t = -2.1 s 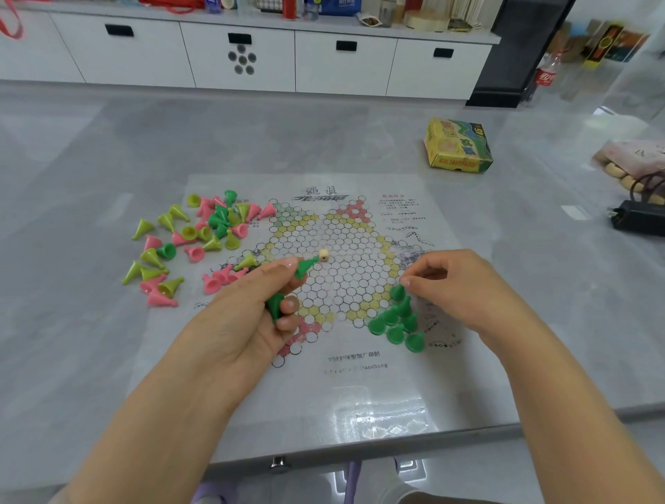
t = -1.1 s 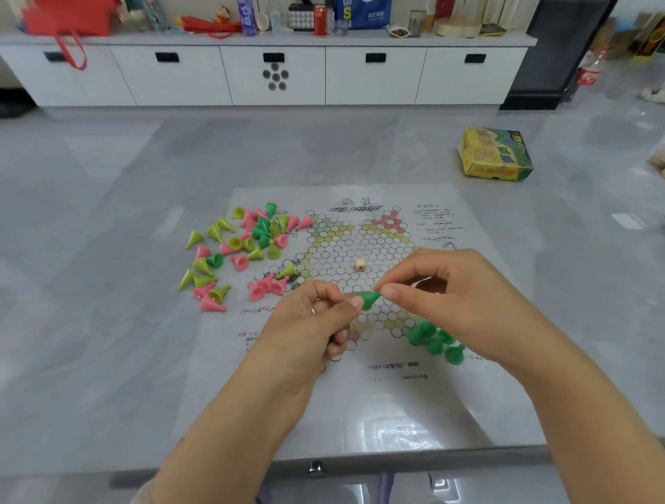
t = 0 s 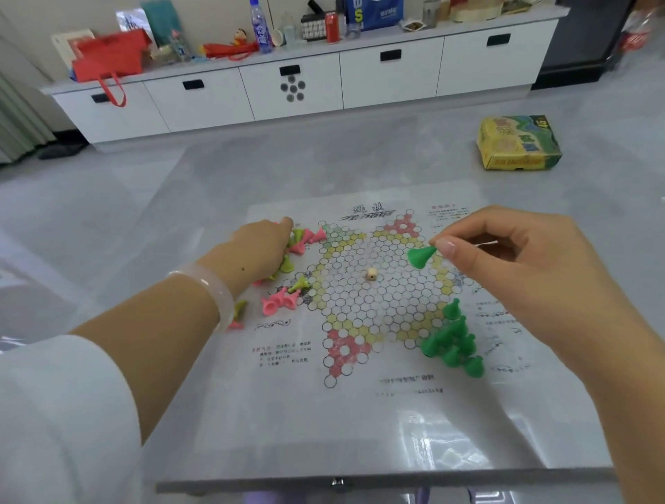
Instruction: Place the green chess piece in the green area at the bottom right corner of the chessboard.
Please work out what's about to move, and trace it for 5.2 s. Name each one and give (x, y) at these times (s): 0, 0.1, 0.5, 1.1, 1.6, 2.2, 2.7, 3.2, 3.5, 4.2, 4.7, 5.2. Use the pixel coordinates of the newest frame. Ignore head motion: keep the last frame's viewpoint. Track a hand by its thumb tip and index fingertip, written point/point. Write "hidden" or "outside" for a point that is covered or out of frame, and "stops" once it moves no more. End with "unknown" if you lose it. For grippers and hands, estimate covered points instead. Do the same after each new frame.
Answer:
green cone game piece: (420, 257) (420, 257) (406, 259) (403, 264) (404, 262) (400, 265) (421, 257) (415, 265) (425, 294) (433, 322) stops
handful of green cone pieces: hidden hidden hidden hidden hidden hidden (235, 234) (275, 284) (287, 291) (299, 292) (297, 294) (309, 303)
left hand: (272, 243)/(285, 224) (274, 244)/(285, 224) (271, 220)/(264, 221) (250, 218)/(263, 232) (256, 242)/(266, 231) (251, 245)/(270, 225) (244, 221)/(251, 217) (277, 260)/(292, 250) (288, 259)/(306, 259) (309, 271)/(313, 265) (307, 270)/(310, 266) (326, 275)/(325, 276)
right hand: (432, 240)/(431, 245) (431, 239)/(428, 245) (418, 240)/(416, 246) (418, 244)/(415, 250) (417, 242)/(417, 250) (414, 247)/(410, 253) (437, 235)/(432, 245) (433, 247)/(427, 254) (432, 276)/(431, 287) (433, 299)/(440, 311) (431, 301)/(438, 311) (447, 253)/(440, 272)

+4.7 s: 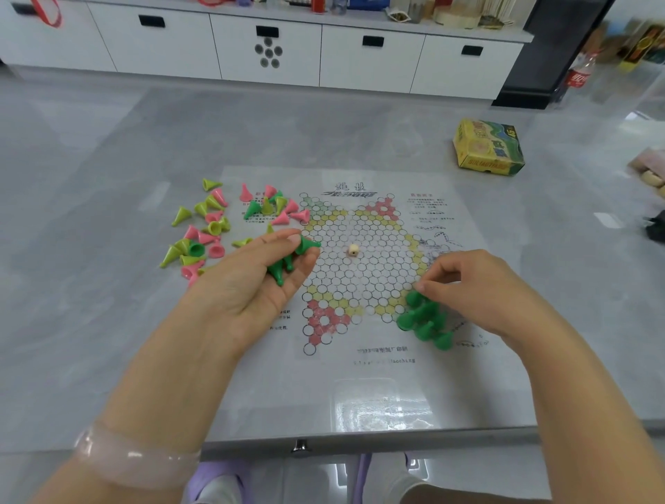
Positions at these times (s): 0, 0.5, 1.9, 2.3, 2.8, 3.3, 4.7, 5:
handful of green cone pieces: (288, 259) (301, 268) (316, 271) (316, 274) (317, 276) (317, 275) (326, 293) (316, 301)
green cone game piece: hidden (319, 254) (402, 301) (402, 305) (402, 306) (402, 305) hidden hidden
left hand: (300, 236)/(305, 232) (320, 243)/(321, 243) (336, 255)/(343, 240) (338, 262)/(328, 248) (338, 266)/(331, 252) (339, 266)/(332, 252) (340, 261)/(354, 267) (336, 262)/(347, 278)
right hand: (411, 279)/(417, 289) (436, 235)/(428, 252) (399, 287)/(398, 293) (400, 290)/(398, 294) (401, 289)/(398, 293) (401, 288)/(398, 292) (347, 279)/(337, 265) (341, 286)/(331, 273)

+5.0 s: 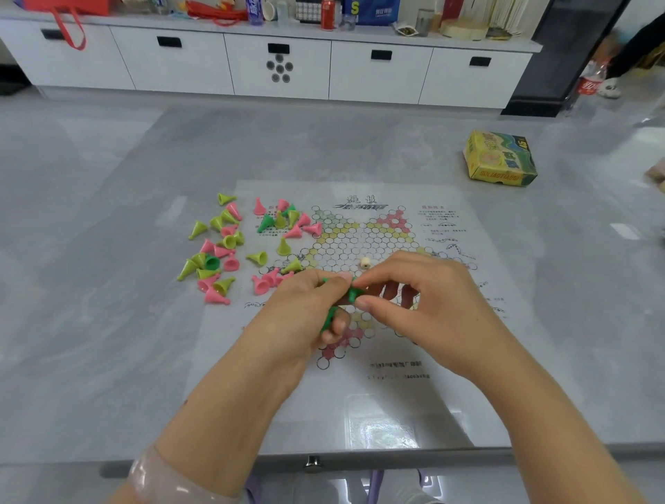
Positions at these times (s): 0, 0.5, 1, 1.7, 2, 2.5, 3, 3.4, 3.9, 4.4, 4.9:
green cone game piece: (353, 295) (371, 277) (402, 324) stops
green cone game piece: hidden (333, 279) (341, 280) (346, 283) (346, 283) (345, 285) (360, 292) (363, 289) (396, 256) (423, 248) (433, 246)
left hand: (349, 276)/(359, 292) (357, 273)/(359, 283) (351, 273)/(358, 274) (345, 278)/(356, 276) (344, 278)/(355, 275) (343, 276)/(354, 271) (356, 281)/(354, 274) (360, 279)/(361, 269) (203, 254)/(206, 244) (203, 233)/(202, 238) (272, 202)/(256, 209)
right hand: (354, 301)/(345, 288) (375, 275)/(373, 282) (393, 302)/(402, 312) (392, 307)/(397, 313) (393, 308)/(397, 313) (392, 303)/(395, 309) (369, 286)/(365, 291) (368, 283)/(365, 289) (405, 252)/(403, 260) (430, 243)/(428, 249) (438, 242)/(438, 249)

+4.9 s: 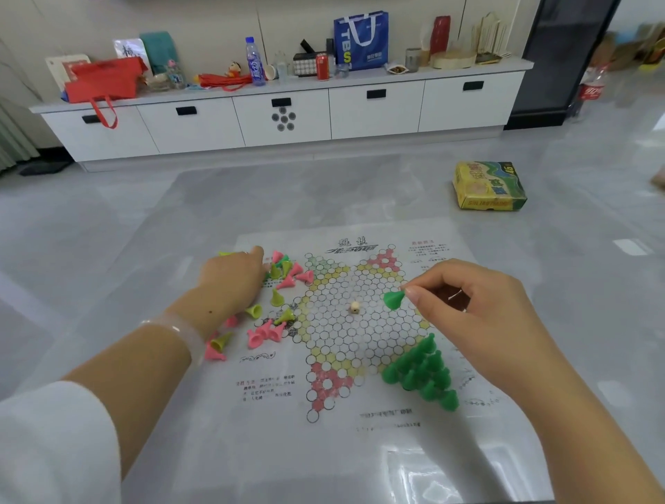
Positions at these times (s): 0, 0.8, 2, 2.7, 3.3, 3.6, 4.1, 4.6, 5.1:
green cone game piece: (394, 299) (432, 315) (421, 330) stops
green cone game piece: hidden (285, 310) (319, 317) (346, 322) (408, 325) (405, 339) stops
green cone game piece: hidden (276, 324) (306, 329) (333, 353) (319, 329) (322, 343) (327, 344) (342, 328) (347, 330)
left hand: (265, 256)/(252, 264) (296, 301)/(291, 300) (327, 310)/(323, 304) (338, 311)/(357, 324) (346, 312)/(346, 332) (317, 325)/(347, 323) (319, 324)/(340, 320) (337, 310)/(350, 336) (339, 314)/(346, 343)
right hand: (403, 292)/(401, 301) (440, 298)/(435, 306) (430, 295)/(424, 308) (358, 316)/(348, 318) (410, 306)/(410, 314) (408, 319)/(411, 329) (409, 320)/(411, 329) (405, 296)/(399, 304) (405, 316)/(402, 321)

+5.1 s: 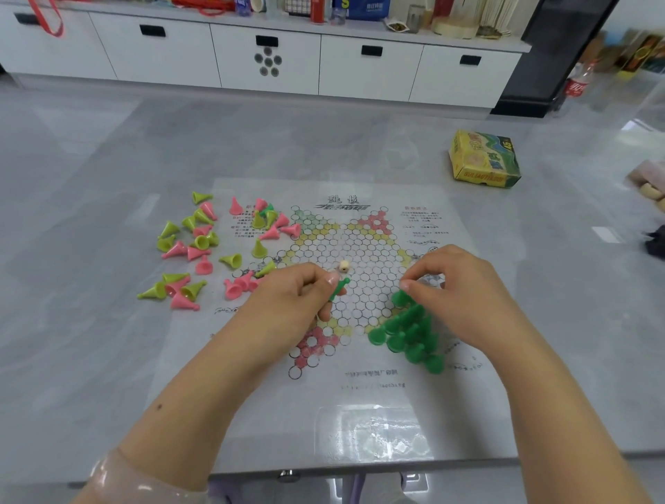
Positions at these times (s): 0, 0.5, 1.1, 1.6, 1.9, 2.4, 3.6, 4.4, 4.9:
green cone game piece: (340, 287) (337, 286) (337, 284) (337, 283) (337, 283) (343, 291) (386, 237) (390, 275) (386, 308)
left hand: (333, 269)/(337, 300) (332, 268)/(334, 298) (332, 266)/(334, 297) (332, 266)/(334, 299) (333, 267)/(333, 299) (335, 274)/(355, 277) (267, 199)/(274, 202) (306, 248)/(320, 261) (314, 268)/(321, 260)
right hand: (399, 278)/(396, 282) (399, 279)/(396, 283) (400, 281)/(399, 286) (402, 284)/(400, 287) (406, 279)/(402, 280) (349, 273)/(334, 271) (392, 223)/(387, 224) (393, 258)/(390, 262) (387, 295)/(384, 298)

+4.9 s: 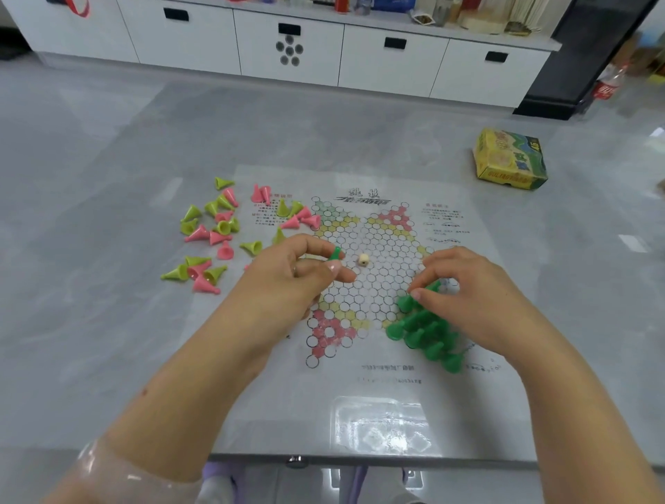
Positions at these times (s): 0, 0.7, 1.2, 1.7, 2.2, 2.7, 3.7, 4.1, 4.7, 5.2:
green cone game piece: (335, 255) (337, 255) (340, 264) (360, 288) (397, 305) (394, 314) (392, 315) (392, 315) (392, 315) hidden
green cone game piece: hidden hidden hidden hidden (317, 283) (353, 275) (359, 284) (372, 275) (389, 287) (376, 319)
pink cone game piece: hidden hidden hidden (277, 272) (277, 272) (277, 272) (277, 272) (277, 272) (282, 274) (268, 248)
left hand: (338, 259)/(346, 252) (340, 259)/(347, 257) (347, 265)/(350, 258) (376, 287)/(365, 276) (323, 281)/(353, 270) (349, 258)/(355, 279) (355, 260)/(365, 269) (283, 266)/(284, 242) (273, 268)/(276, 268) (276, 243)/(275, 253)
right hand: (407, 291)/(404, 294) (408, 293)/(404, 297) (412, 280)/(404, 280) (367, 276)/(360, 280) (396, 289)/(397, 297) (390, 299)/(393, 306) (354, 279)/(350, 284) (382, 267)/(376, 273) (397, 273)/(398, 282) (373, 305)/(379, 311)

